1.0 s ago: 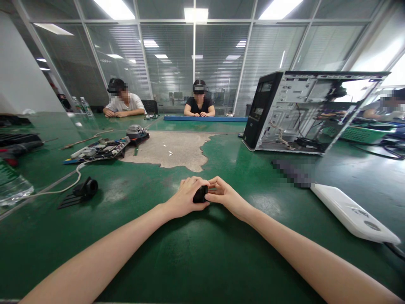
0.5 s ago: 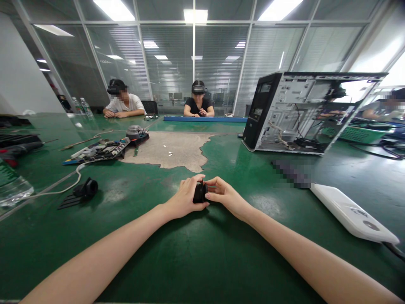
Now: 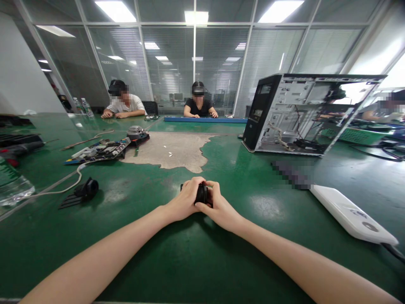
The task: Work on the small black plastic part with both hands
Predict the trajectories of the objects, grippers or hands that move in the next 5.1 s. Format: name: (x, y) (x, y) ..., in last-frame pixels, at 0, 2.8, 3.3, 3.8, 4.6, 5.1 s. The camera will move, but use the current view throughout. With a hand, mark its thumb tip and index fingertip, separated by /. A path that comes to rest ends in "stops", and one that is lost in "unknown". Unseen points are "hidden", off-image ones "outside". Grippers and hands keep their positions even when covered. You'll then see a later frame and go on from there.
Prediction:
right hand: (198, 204)/(203, 185) (209, 192)/(211, 181) (209, 194)/(210, 181) (205, 197)/(209, 181) (209, 191)/(209, 186) (210, 187)/(210, 183)

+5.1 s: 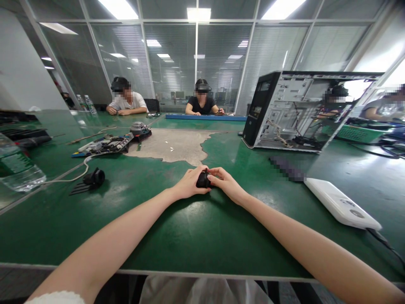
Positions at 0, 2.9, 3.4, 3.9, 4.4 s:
right hand: (209, 177)/(208, 174) (219, 160)/(213, 161) (207, 174)/(208, 174) (207, 176)/(209, 178) (206, 179)/(207, 177)

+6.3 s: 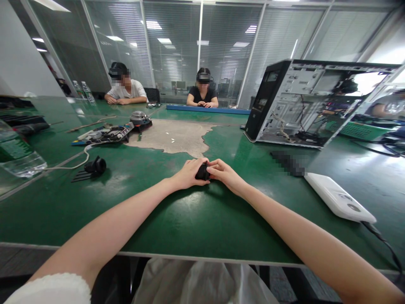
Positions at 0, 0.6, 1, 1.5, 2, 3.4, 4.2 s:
right hand: (208, 169)/(209, 168) (208, 168)/(209, 168) (209, 169)/(210, 167) (209, 171)/(210, 167) (208, 174)/(210, 167) (208, 169)/(210, 167) (278, 159)/(298, 153)

